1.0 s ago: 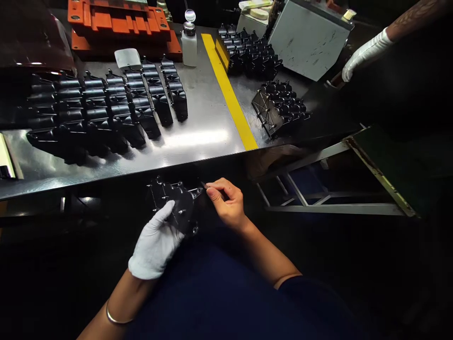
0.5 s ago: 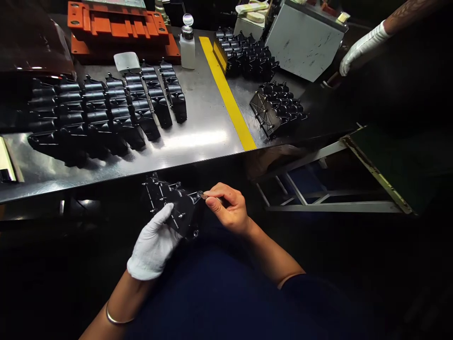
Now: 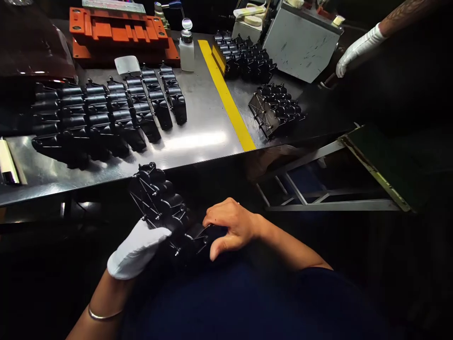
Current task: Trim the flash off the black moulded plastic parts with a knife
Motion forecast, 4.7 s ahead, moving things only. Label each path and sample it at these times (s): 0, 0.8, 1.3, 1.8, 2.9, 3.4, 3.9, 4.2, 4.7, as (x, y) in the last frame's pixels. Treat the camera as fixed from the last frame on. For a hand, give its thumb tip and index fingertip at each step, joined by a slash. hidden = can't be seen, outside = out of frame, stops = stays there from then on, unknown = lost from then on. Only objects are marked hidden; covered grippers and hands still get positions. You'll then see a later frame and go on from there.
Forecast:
black moulded plastic part: (166, 213) (176, 209) (177, 212) (191, 188) (179, 205) (178, 204) (178, 205) (181, 208) (197, 217)
thin trimming knife: (207, 228) (214, 211) (218, 215) (245, 184) (219, 203) (219, 209) (221, 191) (219, 191) (233, 202)
left hand: (175, 227)/(179, 208) (179, 212)/(181, 203) (176, 207)/(185, 204) unknown
right hand: (207, 249)/(214, 233) (201, 228)/(218, 215) (213, 219)/(222, 218) (219, 198)/(221, 176) (218, 208)/(218, 204) (207, 232)/(223, 214) (214, 195)/(220, 198) (208, 197)/(220, 194) (227, 220)/(242, 219)

